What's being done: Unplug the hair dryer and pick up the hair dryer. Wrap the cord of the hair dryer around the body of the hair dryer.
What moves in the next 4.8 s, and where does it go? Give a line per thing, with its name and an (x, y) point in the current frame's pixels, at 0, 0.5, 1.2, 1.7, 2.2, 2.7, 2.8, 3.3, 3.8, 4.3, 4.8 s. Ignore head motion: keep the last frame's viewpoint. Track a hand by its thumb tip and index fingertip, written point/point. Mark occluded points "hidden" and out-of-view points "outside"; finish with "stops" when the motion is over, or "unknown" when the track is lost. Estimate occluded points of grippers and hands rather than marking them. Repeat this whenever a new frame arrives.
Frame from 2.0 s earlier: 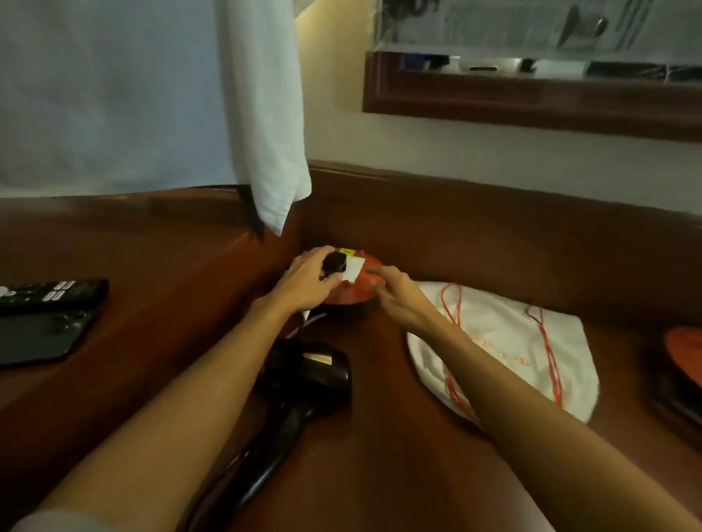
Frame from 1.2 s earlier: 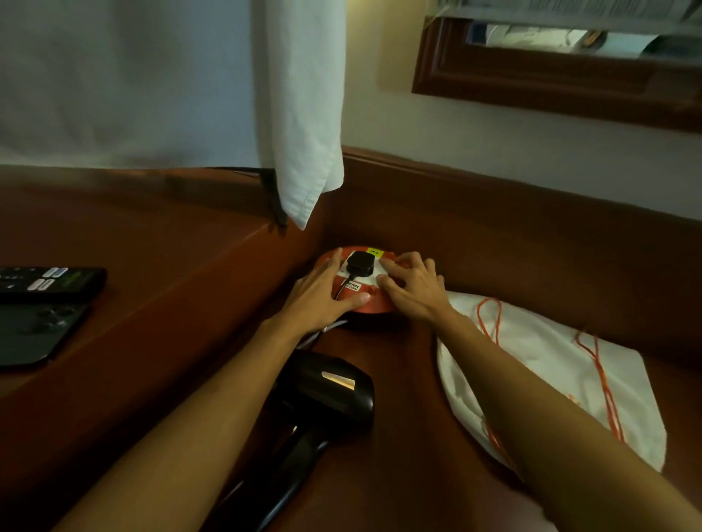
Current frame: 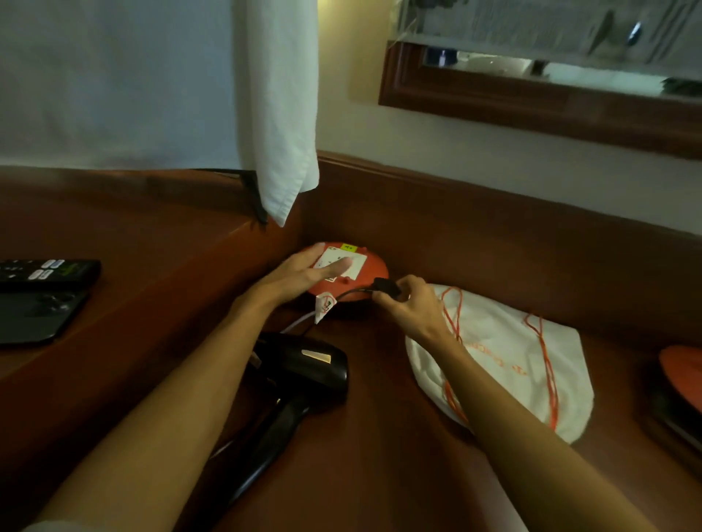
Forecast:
black hair dryer: (298, 375) (293, 375) (501, 339) (528, 382) (488, 383) (474, 401) (462, 401) (419, 472) (420, 475) (418, 465) (413, 456)
black power cord with plug: (384, 289) (391, 329) (290, 456) (290, 456) (290, 456) outside outside (416, 519) outside outside outside
left hand: (353, 262)/(327, 245) (315, 408)/(309, 400) (528, 478)/(510, 428) (571, 477)/(568, 454) outside outside outside (501, 523)/(506, 481) (488, 523)/(503, 471) (484, 514)/(492, 464) (481, 508)/(483, 456)
right hand: (373, 293)/(393, 291) (384, 336)/(406, 339) outside outside (542, 478)/(542, 444) (538, 503)/(542, 454) (532, 505)/(533, 454) outside/(520, 502) outside/(507, 489) outside outside

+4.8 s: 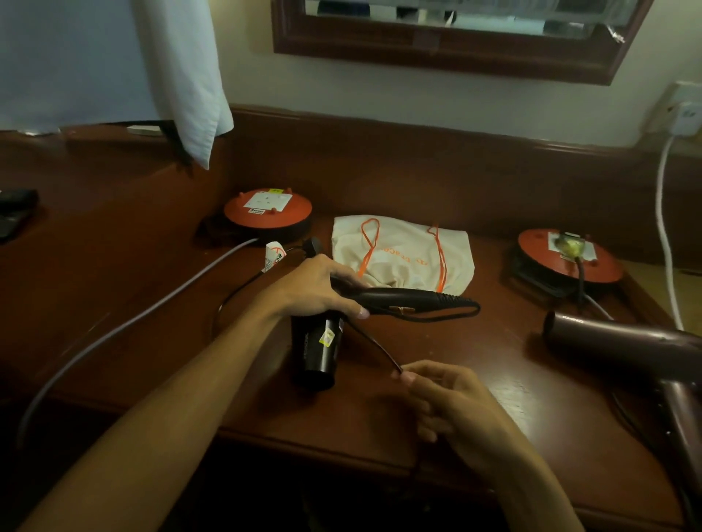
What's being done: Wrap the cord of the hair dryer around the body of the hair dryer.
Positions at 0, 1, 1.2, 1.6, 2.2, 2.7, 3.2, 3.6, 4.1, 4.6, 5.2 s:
black hair dryer: (331, 313) (332, 324) (333, 325) (338, 326) (343, 333) (340, 333) (334, 334) (339, 329) (346, 328) (350, 337) (351, 347)
black power cord with plug: (393, 364) (468, 352) (455, 357) (456, 365) (460, 378) (460, 378) (376, 345) (399, 333) (390, 335) (399, 353) (479, 318)
left hand: (370, 315)/(374, 292) (361, 320)/(373, 298) (357, 312)/(370, 296) (374, 295)/(386, 293) (389, 333)/(377, 311) (382, 331)/(371, 311) (378, 295)/(375, 301) (378, 320)/(374, 303) (387, 323)/(371, 311) (392, 329)/(374, 315) (394, 345)/(363, 331)
right hand: (402, 380)/(392, 384) (404, 292)/(410, 311) (411, 293)/(395, 297) (401, 292)/(392, 296) (399, 298)/(394, 305) (400, 298)/(395, 305) (374, 351)/(369, 361) (398, 333)/(387, 324) (393, 348)/(380, 346) (398, 360)/(390, 380) (398, 280)/(410, 281)

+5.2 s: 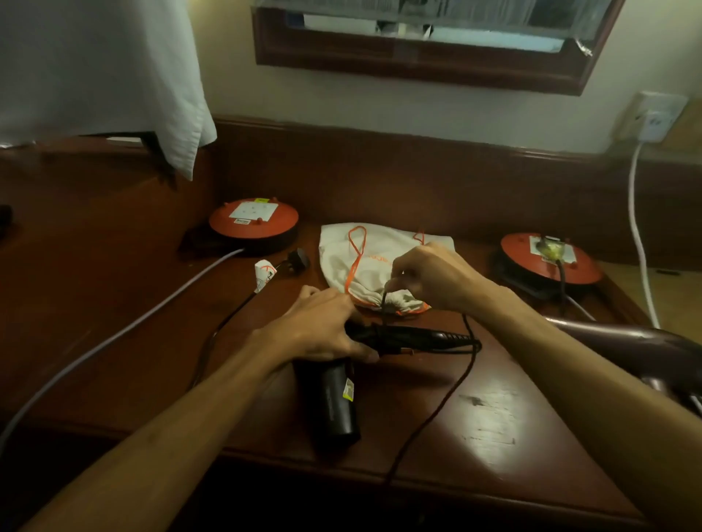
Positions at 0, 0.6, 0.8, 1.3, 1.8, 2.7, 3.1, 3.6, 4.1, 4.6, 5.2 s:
black hair dryer: (340, 356) (326, 375) (322, 367) (324, 346) (339, 354) (334, 356) (333, 343) (342, 352) (340, 362) (340, 362) (350, 345)
black power cord with plug: (466, 324) (473, 325) (491, 324) (386, 342) (492, 404) (515, 355) (378, 359) (512, 428) (496, 362) (477, 367) (427, 379)
left hand: (383, 353)/(352, 340) (374, 363)/(390, 314) (369, 359)/(380, 315) (355, 338)/(358, 293) (376, 339)/(378, 299) (365, 353)/(375, 313) (363, 329)/(363, 290) (373, 335)/(374, 297) (377, 348)/(381, 309) (377, 348)/(394, 308) (377, 327)/(381, 289)
right hand: (386, 288)/(397, 289) (379, 309)/(428, 305) (428, 301)/(438, 307) (393, 351)/(385, 353) (393, 323)/(382, 327) (427, 319)/(425, 328) (384, 370)/(388, 383) (396, 343)/(383, 348) (385, 322)/(400, 321) (383, 323)/(377, 330) (428, 395)/(407, 389)

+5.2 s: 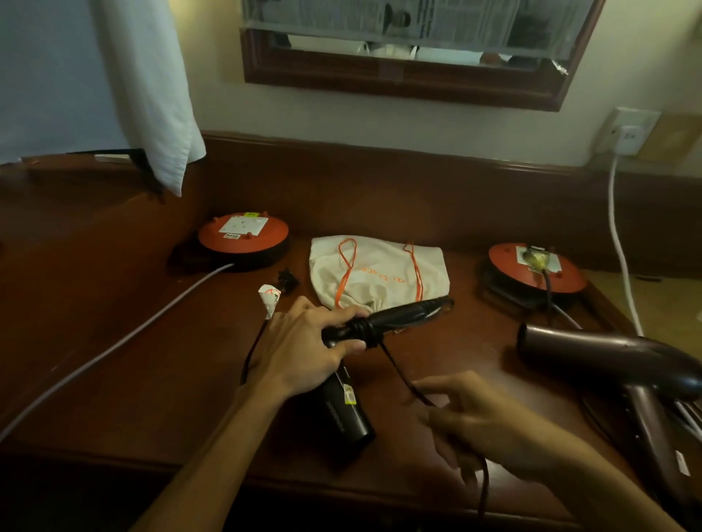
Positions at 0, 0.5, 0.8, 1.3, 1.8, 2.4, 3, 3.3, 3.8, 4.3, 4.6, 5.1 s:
black hair dryer: (340, 360) (346, 381) (347, 387) (343, 401) (333, 381) (336, 381) (338, 373) (339, 385) (349, 389) (353, 398) (341, 389) (318, 370)
black power cord with plug: (417, 393) (466, 407) (480, 352) (474, 378) (485, 421) (489, 440) (476, 409) (483, 373) (453, 366) (464, 356) (474, 341) (382, 346)
left hand: (366, 341)/(369, 303) (381, 354)/(385, 316) (388, 370)/(393, 321) (383, 376)/(401, 329) (368, 356)/(384, 318) (370, 350)/(383, 316) (373, 348)/(377, 305) (383, 359)/(392, 320) (385, 370)/(407, 320) (392, 379)/(418, 340) (379, 369)/(408, 335) (348, 347)/(362, 313)
right hand: (418, 409)/(397, 403) (405, 347)/(394, 362) (396, 317)/(415, 313) (386, 344)/(426, 356) (408, 367)/(400, 364) (389, 377)/(394, 387) (395, 350)/(393, 369) (405, 343)/(419, 337) (388, 335)/(412, 333) (413, 332)/(421, 333) (436, 315)/(433, 323) (391, 360)/(381, 366)

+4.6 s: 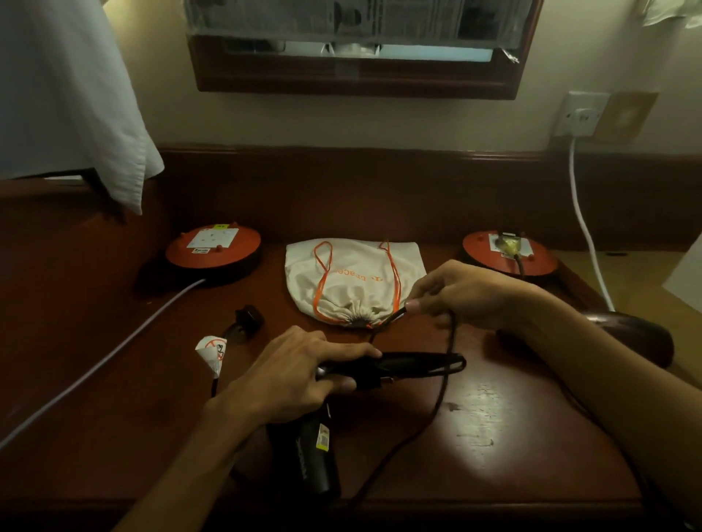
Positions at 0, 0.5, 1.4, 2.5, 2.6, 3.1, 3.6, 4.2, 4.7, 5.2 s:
black hair dryer: (320, 399) (295, 382) (311, 393) (303, 399) (303, 399) (307, 417) (305, 411) (315, 392) (313, 407) (320, 409)
black power cord with plug: (451, 335) (362, 349) (379, 350) (440, 368) (441, 370) (466, 352) (370, 383) (379, 377) (464, 369) (461, 358)
left hand: (358, 374)/(383, 336) (325, 355)/(336, 318) (349, 367)/(364, 327) (330, 386)/(374, 337) (331, 386)/(374, 343) (343, 390)/(382, 357) (330, 391)/(354, 338) (343, 361)/(361, 317) (351, 387)/(358, 315) (358, 384)/(390, 344)
right hand: (411, 312)/(410, 320) (372, 362)/(363, 369) (368, 361)/(385, 340) (354, 338)/(362, 356) (354, 337)/(365, 358) (398, 340)/(393, 354) (376, 395)/(381, 417) (386, 387)/(388, 393) (364, 334)/(372, 341) (386, 331)/(402, 339)

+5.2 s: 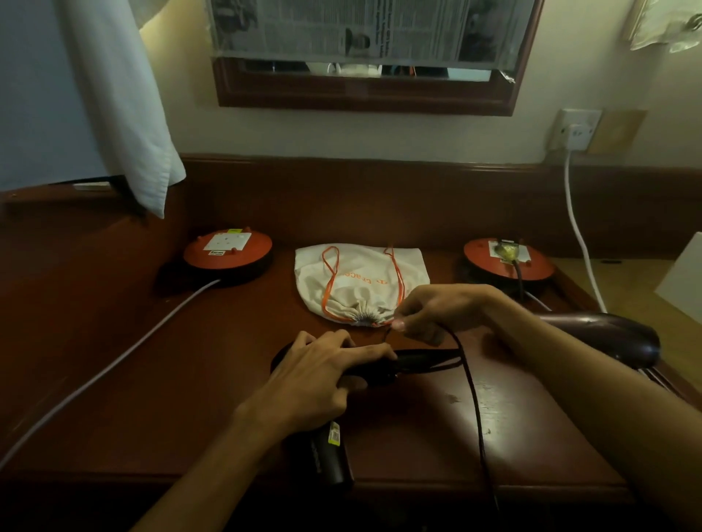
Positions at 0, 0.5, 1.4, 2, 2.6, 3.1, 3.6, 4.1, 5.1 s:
black hair dryer: (331, 395) (328, 393) (315, 358) (315, 356) (322, 361) (319, 381) (317, 390) (308, 385) (307, 396)
black power cord with plug: (461, 351) (462, 370) (379, 329) (359, 323) (373, 365) (468, 366) (452, 367) (432, 378) (392, 355)
left hand: (366, 373)/(395, 336) (359, 372)/(392, 343) (326, 336)/(342, 296) (324, 336)/(340, 294) (330, 335)/(348, 295) (348, 360)/(359, 311) (355, 372)/(379, 329) (339, 360)/(370, 328) (340, 372)/(378, 337)
right hand: (391, 326)/(407, 334) (384, 334)/(393, 348) (377, 329)/(356, 307) (364, 346)/(354, 316) (376, 381)/(360, 387) (385, 323)/(377, 324) (378, 334)/(383, 340) (386, 352)/(383, 351) (389, 348)/(393, 364)

